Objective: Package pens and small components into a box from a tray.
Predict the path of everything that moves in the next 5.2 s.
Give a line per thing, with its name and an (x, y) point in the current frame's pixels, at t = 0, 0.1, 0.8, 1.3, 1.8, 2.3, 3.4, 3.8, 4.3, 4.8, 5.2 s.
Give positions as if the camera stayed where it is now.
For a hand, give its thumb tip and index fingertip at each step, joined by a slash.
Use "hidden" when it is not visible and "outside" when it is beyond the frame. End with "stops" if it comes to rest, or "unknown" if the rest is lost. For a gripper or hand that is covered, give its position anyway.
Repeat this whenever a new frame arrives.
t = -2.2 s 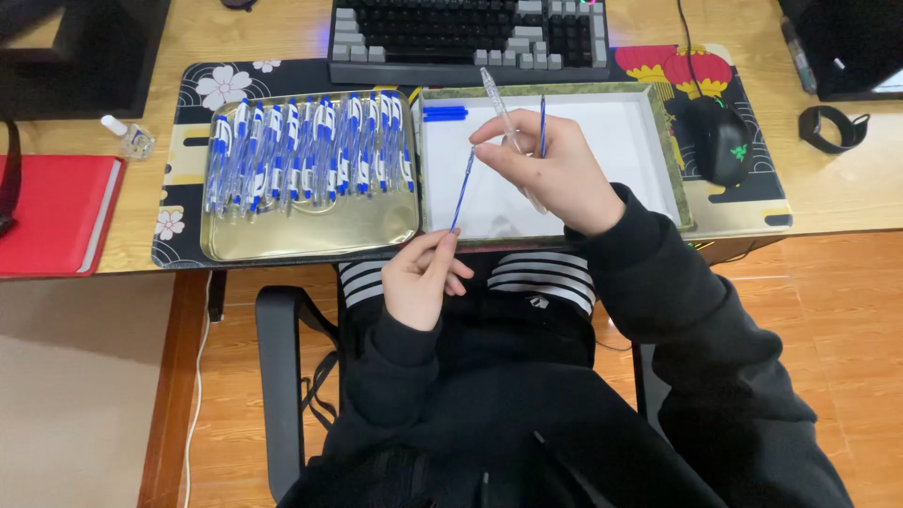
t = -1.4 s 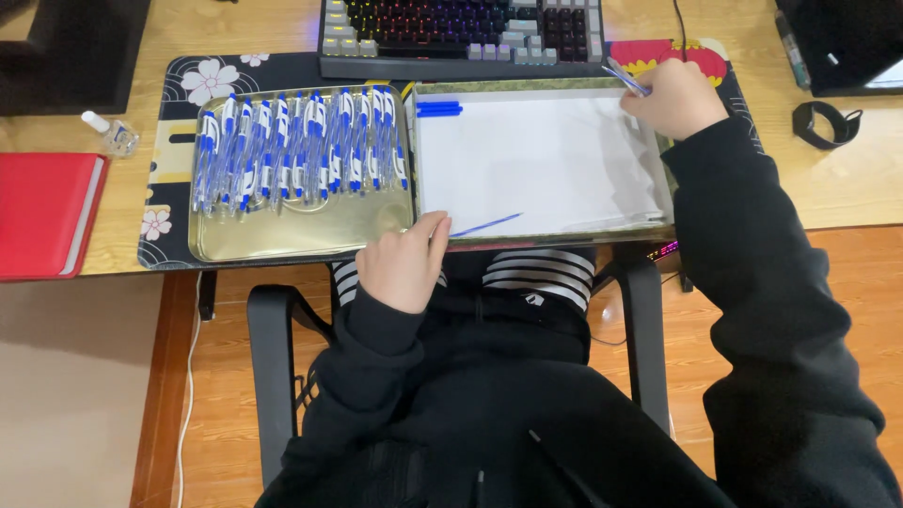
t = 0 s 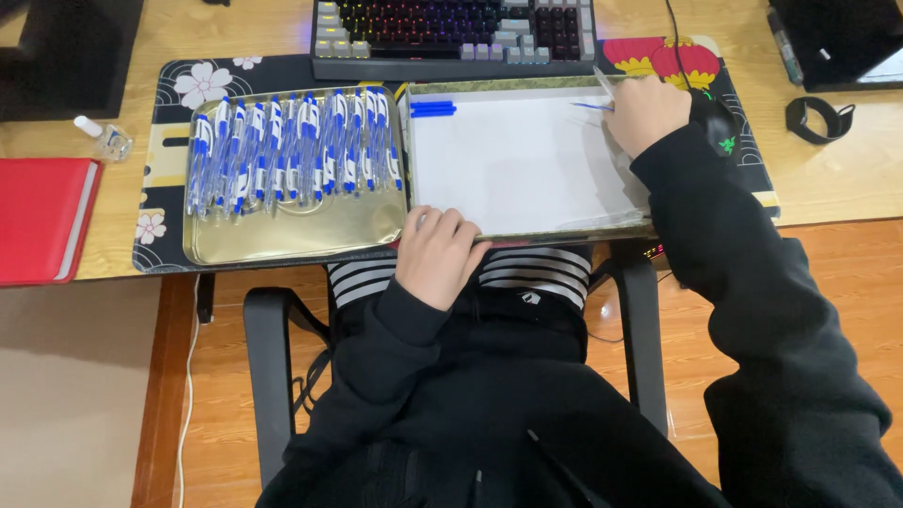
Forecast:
clear pen barrel: (608, 86) (608, 89) (609, 93) (609, 97) (605, 88) (627, 120) (578, 210) (587, 215) stops
thin blue ink refill: (598, 107) (598, 108) (603, 114) (607, 117) (608, 104) (620, 135) (573, 186) (666, 91) (696, 116) stops
left hand: (490, 239)/(470, 241) (489, 240)/(469, 241) (491, 240)/(471, 241) (491, 240)/(470, 242) (497, 243)/(477, 232) (485, 238)/(473, 228) (482, 241)/(469, 232) (474, 242)/(467, 225) (480, 264)/(480, 235) (351, 210)/(345, 195) (335, 196)/(326, 189)
right hand: (611, 109)/(629, 111) (609, 107)/(631, 109) (620, 107)/(633, 112) (632, 103)/(640, 120) (613, 111)/(610, 85) (608, 150)/(614, 132) (568, 217)/(567, 205) (662, 104)/(644, 95) (685, 126)/(704, 94) stops

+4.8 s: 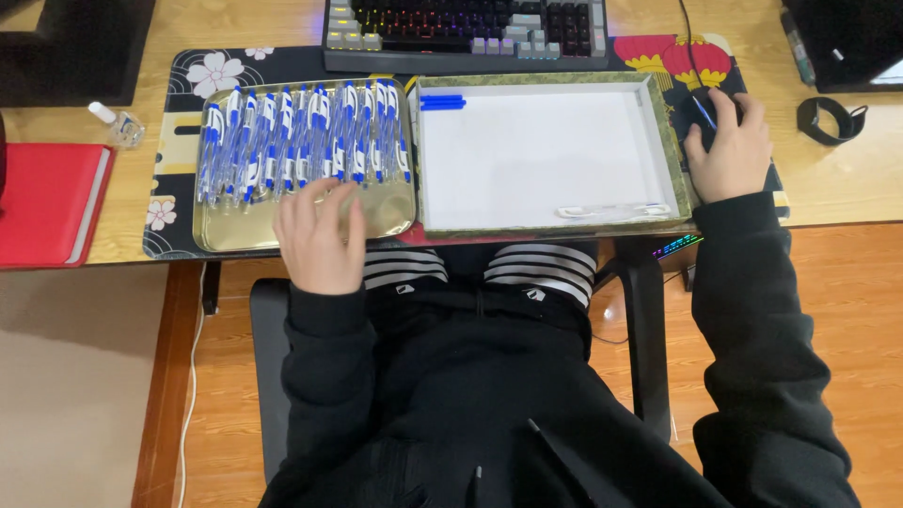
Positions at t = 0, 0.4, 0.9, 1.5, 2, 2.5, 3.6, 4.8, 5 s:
blue and white click pen: hidden (319, 147) (314, 147) (284, 148) (423, 179) (397, 203) (408, 240) stops
blue pen plunger: hidden hidden hidden (286, 95) (439, 113) (354, 142) (373, 180) (393, 189) (400, 189)
left hand: (356, 202)/(351, 187) (340, 189)/(332, 182) (329, 187)/(313, 181) (284, 206)/(273, 181) (398, 247)/(413, 211) (442, 268)/(451, 258) (428, 259)/(433, 250) (396, 238)/(436, 247) (403, 238)/(436, 250)

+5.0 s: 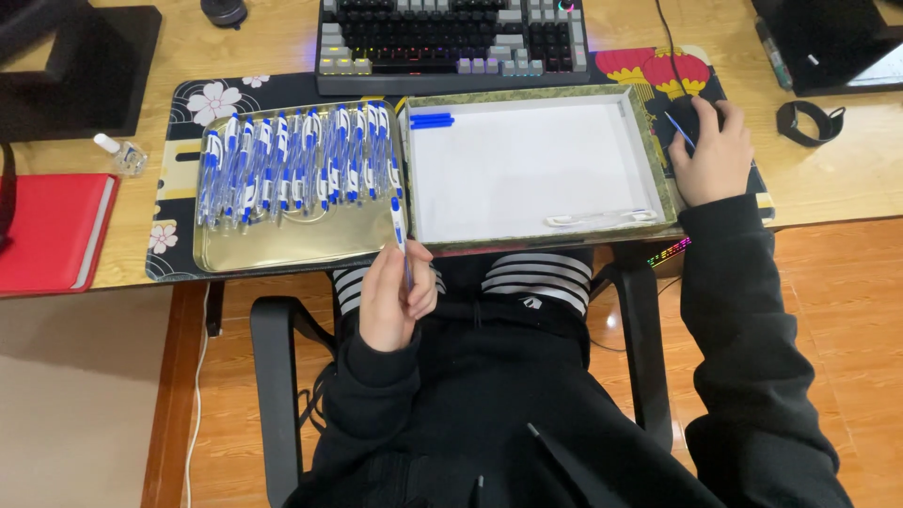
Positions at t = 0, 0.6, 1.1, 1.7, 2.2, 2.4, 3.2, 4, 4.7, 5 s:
blue and white click pen: (402, 246) (407, 246) (408, 250) (395, 242) (391, 247) (390, 249) (392, 246) (394, 246) (423, 264) (453, 276)
blue pen plunger: (395, 203) (401, 207) (400, 216) (385, 209) (380, 213) (375, 217) (381, 216) (386, 217) (414, 221) (425, 234)
left hand: (399, 250)/(432, 261) (404, 253)/(429, 260) (415, 257)/(426, 259) (396, 251)/(417, 254) (404, 250)/(412, 253) (377, 248)/(416, 256) (394, 252)/(412, 256) (400, 253)/(413, 257) (422, 255)/(440, 247) (447, 268)/(458, 259)

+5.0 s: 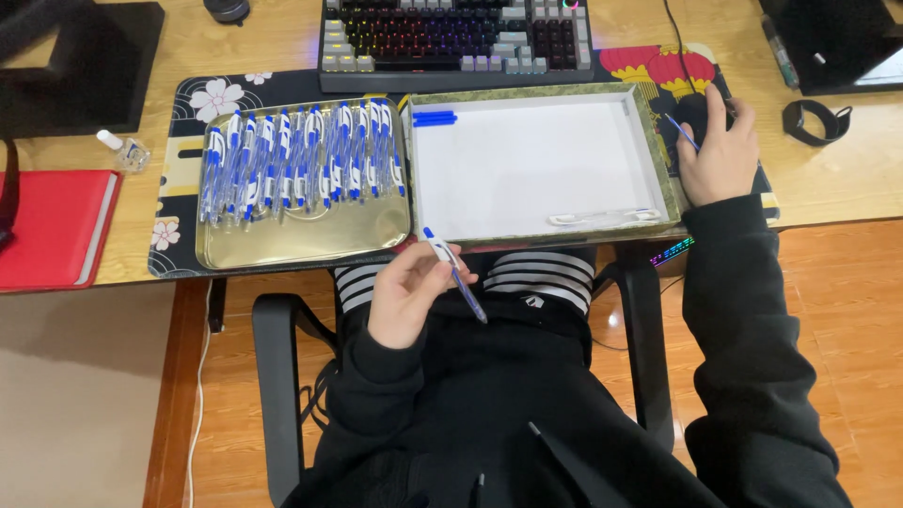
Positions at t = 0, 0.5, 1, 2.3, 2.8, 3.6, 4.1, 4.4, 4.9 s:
thin blue ink refill: (684, 134) (685, 135) (684, 133) (685, 133) (790, 148) (543, 300) (537, 297) (552, 267) (559, 232)
blue and white click pen: (456, 275) (458, 280) (460, 278) (460, 274) (462, 278) (476, 272) (471, 264) (479, 282) (482, 275)
blue pen plunger: (427, 233) (431, 236) (433, 237) (427, 236) (428, 235) (444, 241) (437, 247) (469, 277) (475, 260)
left hand: (450, 268)/(460, 258) (451, 270)/(461, 258) (453, 270)/(461, 258) (451, 263)/(456, 249) (454, 266)/(459, 253) (468, 269)/(467, 247) (471, 267)/(462, 250) (488, 290)/(475, 270) (491, 278)/(478, 258)
right hand: (686, 128)/(712, 88) (688, 134)/(701, 100) (690, 132)/(703, 97) (683, 124)/(706, 94) (810, 114)/(790, 93) (491, 277)/(486, 274) (485, 273)/(479, 268) (496, 273)/(485, 280) (519, 238)/(484, 241)

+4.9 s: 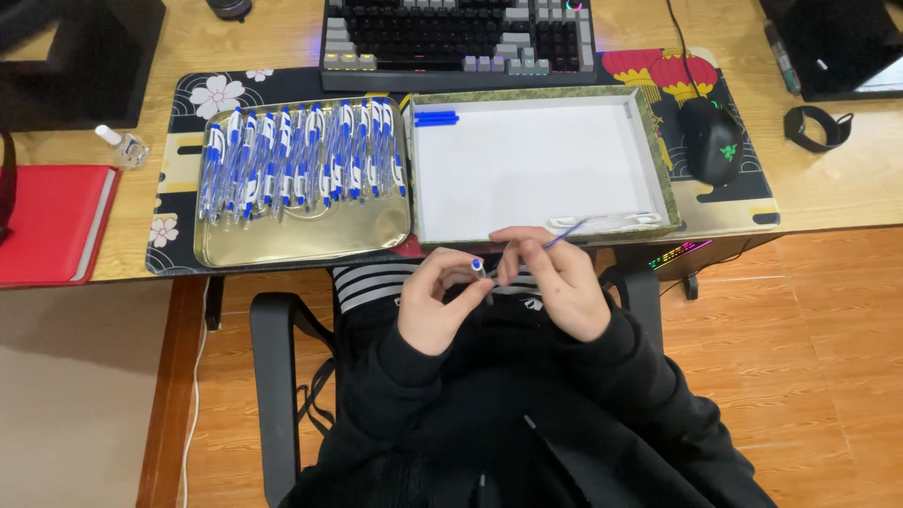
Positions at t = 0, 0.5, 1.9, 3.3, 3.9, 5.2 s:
thin blue ink refill: (562, 236) (549, 263) (410, 125) (699, 147) stops
blue pen plunger: (477, 264) (493, 259) (423, 130) (436, 131) stops
left hand: (492, 282)/(479, 261) (495, 285)/(499, 271) (481, 270)/(486, 252) (471, 263)/(472, 240) (469, 265)/(474, 235) (464, 261)/(468, 248)
right hand: (521, 242)/(486, 245) (498, 253)/(482, 254) (427, 139)/(426, 129) (688, 137)/(708, 105) stops

